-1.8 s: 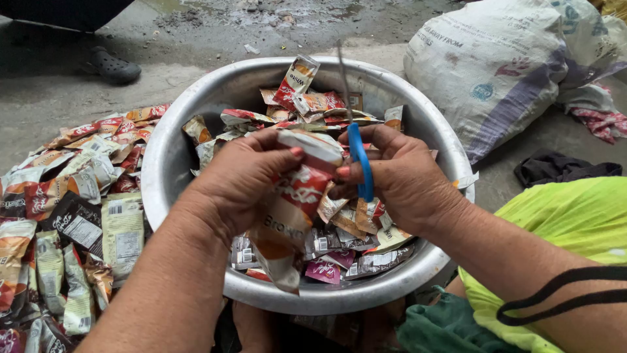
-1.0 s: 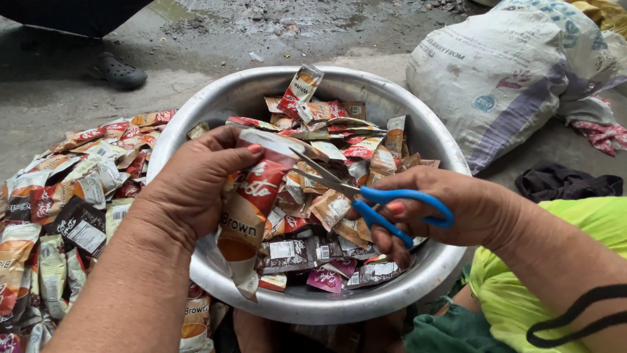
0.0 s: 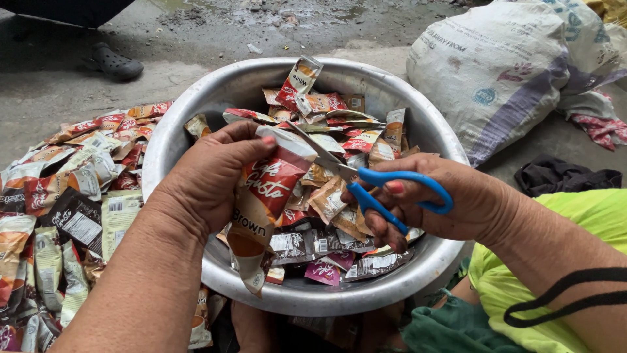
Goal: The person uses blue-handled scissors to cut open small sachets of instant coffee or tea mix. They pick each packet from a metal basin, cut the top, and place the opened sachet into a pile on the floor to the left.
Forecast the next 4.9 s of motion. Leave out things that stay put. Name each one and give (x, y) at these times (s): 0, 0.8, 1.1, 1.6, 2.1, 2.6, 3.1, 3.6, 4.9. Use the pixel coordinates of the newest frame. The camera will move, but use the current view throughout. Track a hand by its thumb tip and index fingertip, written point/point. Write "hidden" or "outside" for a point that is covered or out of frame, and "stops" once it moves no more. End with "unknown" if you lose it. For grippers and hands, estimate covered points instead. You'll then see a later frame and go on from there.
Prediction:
long red and tan Brown coffee sachet: (265, 203) (267, 206) (266, 207) (262, 209) (258, 205) (254, 208) (255, 212) stops
left hand: (274, 138)/(276, 136) (279, 144)/(283, 142) (277, 146)/(282, 145) (278, 148)/(282, 146) (275, 143)/(277, 141) (274, 155)/(278, 144) (285, 167)/(292, 150) (286, 165)/(297, 139) (291, 160)/(306, 130)
right hand: (394, 181)/(358, 194) (387, 184)/(357, 200) (385, 187)/(362, 204) (376, 198)/(360, 203) (383, 190)/(360, 199) (371, 205)/(353, 197) (377, 200)/(347, 199) (378, 190)/(345, 198) (379, 183)/(343, 190)

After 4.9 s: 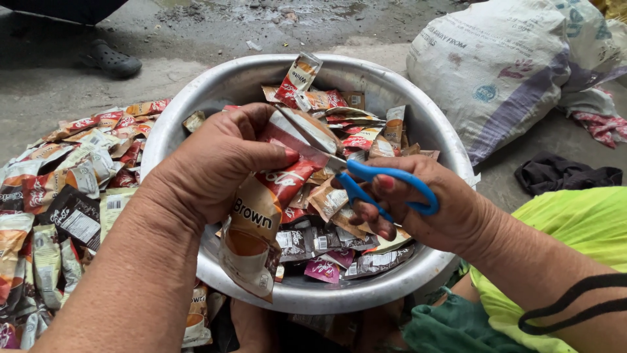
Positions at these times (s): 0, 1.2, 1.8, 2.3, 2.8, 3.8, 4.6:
blue-handled scissors: (347, 168) (340, 174) (341, 173) (341, 182) (337, 187) (338, 180) (345, 154)
long red and tan Brown coffee sachet: (261, 208) (261, 216) (267, 217) (278, 227) (268, 231) (278, 233) (303, 243)
left hand: (292, 156)/(307, 126) (297, 172)/(308, 129) (302, 173)/(307, 129) (300, 179)/(312, 146) (296, 179)/(307, 168) (306, 184)/(314, 173) (315, 168)/(322, 171)
right hand: (381, 178)/(344, 187) (369, 194)/(345, 180) (370, 192)/(346, 182) (365, 196)/(345, 194) (360, 200)/(349, 206) (357, 197)/(347, 199) (341, 193)/(342, 164)

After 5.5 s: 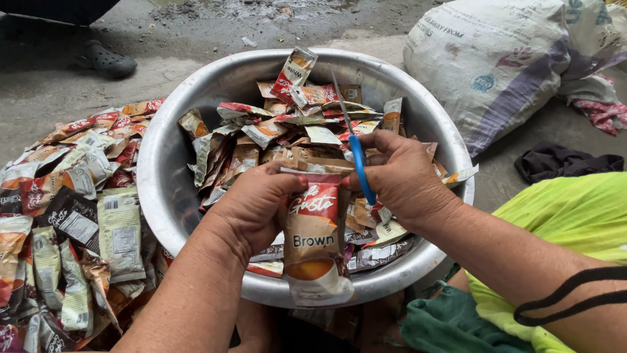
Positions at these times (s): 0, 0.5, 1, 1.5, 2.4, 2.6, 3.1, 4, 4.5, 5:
blue-handled scissors: (353, 139) (360, 146) (356, 147) (357, 148) (355, 151) (356, 153) (347, 157) (321, 151) (332, 151) (332, 164)
long red and tan Brown coffee sachet: (315, 235) (279, 229) (234, 196) (146, 190) (51, 170) (48, 153) (55, 220) stops
red and tan Brown coffee sachet: (328, 199) (330, 212) (321, 211) (321, 210) (323, 219) (324, 222) (320, 226) (308, 193) (292, 209) (288, 208)
left hand: (307, 181)/(314, 165) (257, 185)/(256, 174) (195, 151)/(199, 148) (88, 152)/(98, 154) (58, 193)/(24, 218) (61, 182)/(37, 200) (168, 149)/(149, 121) (304, 169)/(315, 179) (269, 192)/(273, 169) (277, 179)/(267, 184)
right hand: (344, 181)/(345, 149) (349, 183)/(354, 156) (344, 181)/(348, 159) (346, 180)/(349, 159) (347, 187)/(348, 162) (348, 191)/(351, 166) (341, 195)/(342, 171) (317, 197)/(316, 164) (323, 187)/(324, 164) (325, 197)/(326, 179)

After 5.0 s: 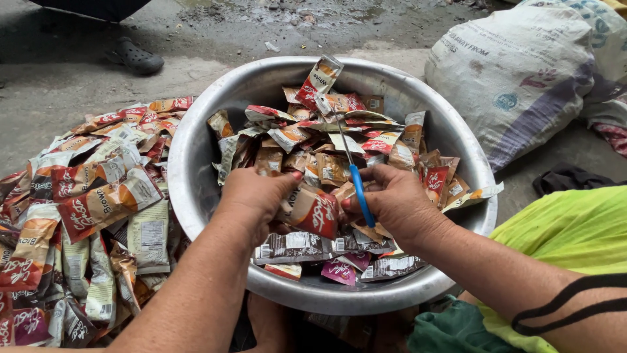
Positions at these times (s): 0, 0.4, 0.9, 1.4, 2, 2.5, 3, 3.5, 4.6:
blue-handled scissors: (353, 168) (352, 173) (345, 186) (344, 193) (341, 194) (340, 199) (354, 209) (382, 193) (367, 196)
red and tan Brown coffee sachet: (310, 208) (260, 180) (158, 157) (118, 173) (99, 188) (109, 184) (102, 193) stops
left hand: (298, 179)/(287, 184) (239, 157)/(244, 167) (116, 158)/(128, 149) (77, 185)/(96, 171) (71, 189)/(85, 178) (106, 210)/(78, 212) (272, 198)/(252, 175) (308, 252)/(292, 240) (308, 257)/(296, 250)
right hand: (345, 199)/(346, 182) (345, 204)/(345, 187) (342, 218)/(344, 200) (343, 225)/(344, 206) (340, 226)/(338, 206) (343, 231)/(339, 213) (353, 236)/(356, 226) (377, 203)/(374, 210) (374, 194)/(362, 196)

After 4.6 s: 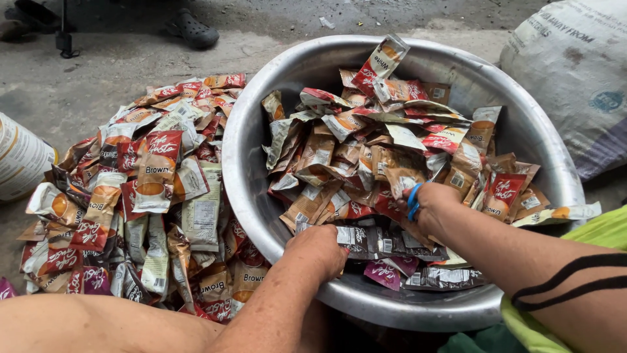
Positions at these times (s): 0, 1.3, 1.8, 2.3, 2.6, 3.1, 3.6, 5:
blue-handled scissors: (414, 192) (378, 168) (372, 174) (398, 142) (379, 149) (377, 151) (378, 164) (432, 195)
tan coffee sachet with white label: (404, 184) (340, 181) (347, 196) (342, 156) (325, 163) (329, 150) (247, 125) (140, 166)
left hand: (347, 251)/(335, 242) (327, 185)/(336, 165) (327, 175)/(338, 167) (328, 151)/(329, 154) (330, 171)/(331, 167) (343, 181)/(333, 158) (249, 145)/(238, 124) (270, 180)/(254, 162)
right hand: (422, 191)/(409, 193) (367, 189)/(377, 172) (369, 197)/(365, 184) (383, 164)/(390, 151) (366, 178)/(372, 159) (365, 178)/(369, 162) (369, 187)/(373, 173) (426, 207)/(446, 205)

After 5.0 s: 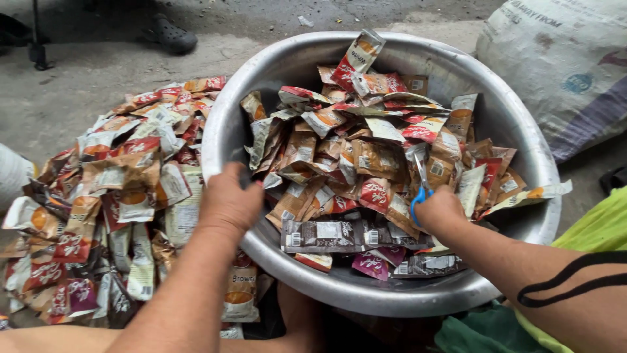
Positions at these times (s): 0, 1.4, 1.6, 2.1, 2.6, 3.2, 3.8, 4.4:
blue-handled scissors: (422, 189) (410, 185) (413, 185) (414, 184) (412, 186) (406, 203) (393, 193) (356, 168)
dark brown twin sachet strip: (348, 234) (342, 225) stops
crumpled red and tan coffee sachet: (387, 202) (388, 186) (389, 185) (385, 182) (385, 194) (382, 203) stops
left hand: (259, 183)/(242, 166) (304, 224)/(292, 201) (305, 223)/(296, 203) (350, 220)/(340, 208) (360, 234)/(350, 223) (345, 232)/(337, 227) (343, 229)/(336, 228) (341, 234)/(332, 232)
right hand: (418, 201)/(437, 199) (401, 190)/(396, 193) (404, 192)/(400, 193) (408, 188)/(403, 188) (402, 189)/(397, 196) (395, 218)/(402, 225) (375, 216)/(392, 205) (362, 189)/(360, 171)

